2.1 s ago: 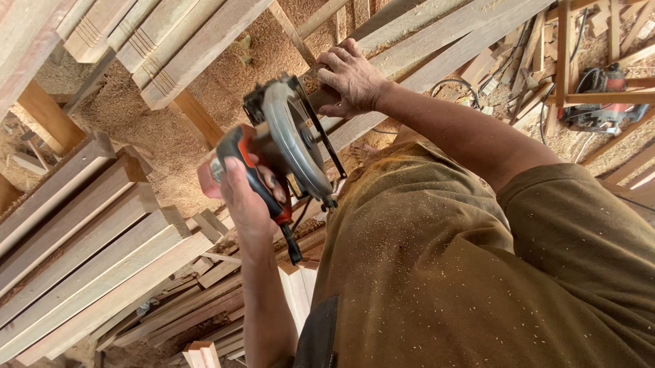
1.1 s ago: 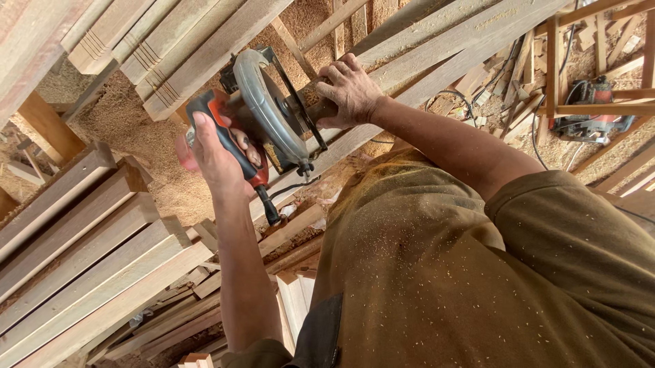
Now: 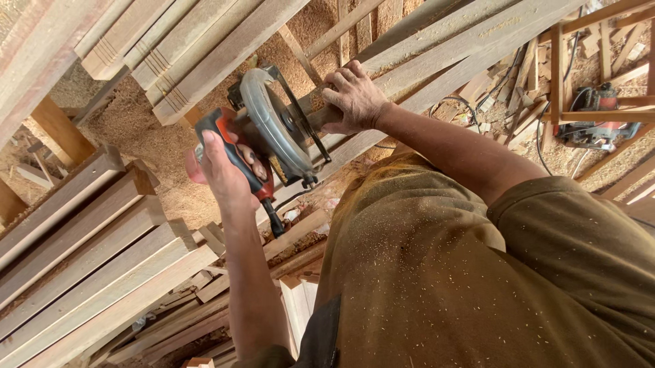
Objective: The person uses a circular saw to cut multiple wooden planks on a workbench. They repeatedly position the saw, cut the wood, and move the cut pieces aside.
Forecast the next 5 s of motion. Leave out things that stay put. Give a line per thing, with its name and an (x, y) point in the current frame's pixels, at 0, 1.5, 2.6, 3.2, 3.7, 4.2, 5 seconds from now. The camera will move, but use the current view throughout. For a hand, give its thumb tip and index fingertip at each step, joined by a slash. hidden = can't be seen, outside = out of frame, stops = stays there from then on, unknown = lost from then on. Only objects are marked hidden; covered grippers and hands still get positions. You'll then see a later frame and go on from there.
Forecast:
red and grey circular saw: (259, 139) (336, 199) (498, 101) (532, 69) (542, 64) (544, 59) (534, 47)
pair of pale notched wooden planks: (401, 70) (333, 109) (389, 79) (396, 82) (398, 84) (400, 81) (397, 77)
left hand: (203, 134)/(232, 138) (298, 227)/(306, 197) (473, 99)/(472, 93) (506, 61)/(505, 65) (519, 55)/(514, 68) (522, 47)/(514, 63) (511, 34)/(507, 50)
right hand: (327, 131)/(329, 96) (353, 128)/(337, 80) (493, 44)/(495, 13) (498, 45)/(498, 14) (502, 44)/(500, 13) stops

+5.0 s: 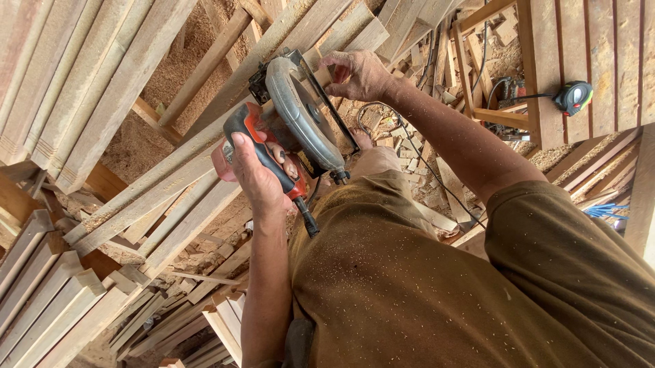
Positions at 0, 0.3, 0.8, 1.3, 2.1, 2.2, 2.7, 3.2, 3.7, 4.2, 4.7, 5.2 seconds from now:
red and grey circular saw: (283, 133) (280, 125) (278, 119) (280, 121) (263, 89) (257, 83) (282, 141) (260, 109) (257, 104) (267, 132) (241, 93) (186, 188)
pair of pale notched wooden planks: (212, 150) (209, 147) (210, 144) (211, 145) (207, 145) (208, 147) (205, 150) (201, 148) (200, 151) (199, 151) (195, 151) (200, 140)
left hand: (233, 138)/(262, 137) (227, 131)/(258, 132) (226, 125)/(257, 127) (227, 126)/(257, 126) (197, 83)/(231, 92) (191, 76)/(228, 87) (228, 143)/(253, 135) (199, 104)/(234, 110) (194, 101)/(229, 109) (211, 132)/(243, 133) (172, 78)/(210, 89) (116, 204)/(163, 179)

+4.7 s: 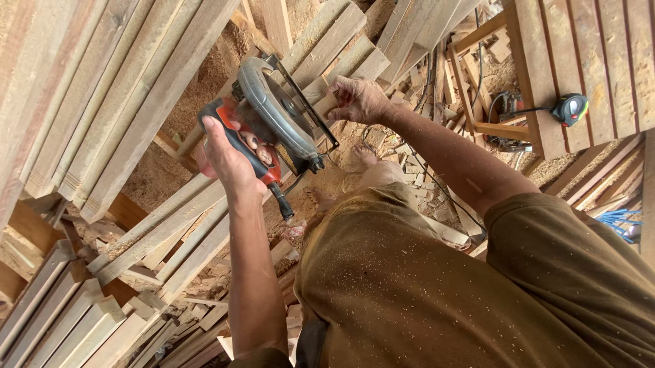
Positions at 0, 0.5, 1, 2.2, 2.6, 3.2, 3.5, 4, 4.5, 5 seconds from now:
red and grey circular saw: (262, 128) (216, 216) (148, 326) (152, 364) outside outside outside (119, 332) (133, 287) (127, 280)
pair of pale notched wooden planks: (217, 180) (220, 169) (197, 184) hidden (181, 94) (259, 144) (267, 143) (273, 147) (250, 167) (256, 169)
left hand: (202, 119)/(234, 126) (156, 234)/(195, 209) outside/(121, 334) outside outside outside/(124, 366) outside/(119, 366) (91, 357)/(112, 324) (101, 298)/(128, 283) (92, 292)/(122, 279)
right hand: (329, 119)/(330, 95) (330, 112)/(327, 96) (216, 190)/(191, 147) unknown

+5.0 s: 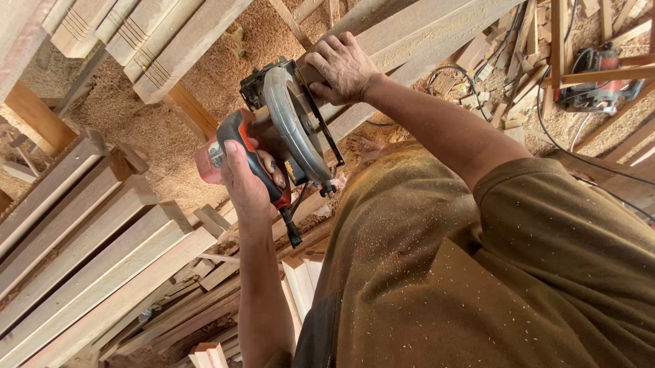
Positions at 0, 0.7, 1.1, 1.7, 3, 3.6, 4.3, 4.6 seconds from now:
red and grey circular saw: (268, 140) (265, 134) (262, 131) (260, 128) (250, 101) (254, 108) (246, 107) (230, 80)
pair of pale notched wooden planks: (418, 36) (417, 36) (416, 35) (414, 36) (409, 35) (415, 31) (419, 30) (422, 21)
left hand: (226, 144)/(254, 142) (222, 137)/(249, 137) (217, 134)/(245, 135) (213, 130)/(243, 132) (196, 97)/(229, 105) (199, 101)/(231, 109) (191, 104)/(225, 112) (169, 65)/(206, 78)

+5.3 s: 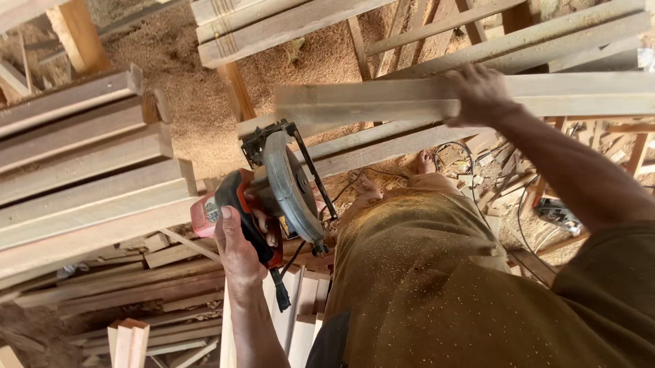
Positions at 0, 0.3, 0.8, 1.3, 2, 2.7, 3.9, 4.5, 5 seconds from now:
red and grey circular saw: (265, 194) (267, 205) (346, 200) (465, 180) (547, 162) (555, 152) (555, 140) (565, 133) (571, 128)
pair of pale notched wooden planks: (491, 98) (403, 102) (363, 104) (372, 98) (419, 111) (416, 109) (416, 109) (421, 109) (424, 109)
left hand: (223, 207)/(246, 183) (227, 219)/(239, 188) (311, 214)/(317, 184) (441, 187)/(436, 172) (545, 143)/(528, 145) (554, 133)/(533, 144) (555, 118)/(534, 134) (568, 108)/(543, 124) (574, 101)/(549, 120)
right hand: (445, 123)/(448, 73) (351, 119)/(360, 69) (531, 129)/(564, 114) (534, 123)/(529, 123) (525, 131)/(531, 110) (521, 130)/(527, 108) (521, 133)/(529, 110) (524, 134)/(533, 111) (529, 134)/(535, 112)

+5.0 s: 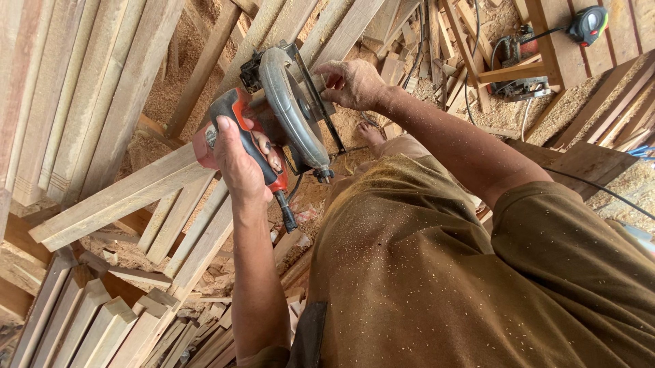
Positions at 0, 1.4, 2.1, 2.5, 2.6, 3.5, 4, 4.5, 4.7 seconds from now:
red and grey circular saw: (268, 122) (274, 150) (240, 101) (205, 168) (180, 199) (146, 333) (164, 314) (165, 295) (152, 294)
pair of pale notched wooden planks: (189, 166) (190, 161) (182, 166) (160, 171) (150, 174) (125, 174) (80, 48) (23, 4) (23, 4)
left hand: (216, 120)/(249, 126) (225, 151)/(255, 148) (180, 84)/(217, 95) (146, 179)/(186, 164) (124, 218)/(163, 195) outside/(135, 350) outside/(153, 339) (133, 361)/(160, 317) (121, 355)/(147, 311)
right hand: (324, 95)/(316, 70) (319, 97)/(313, 73) (317, 97)/(312, 71) (316, 92)/(309, 61) (313, 91)/(303, 49) (189, 168)/(137, 149) (142, 57)/(87, 40) (80, 55)/(57, 44) (151, 110)/(137, 102)

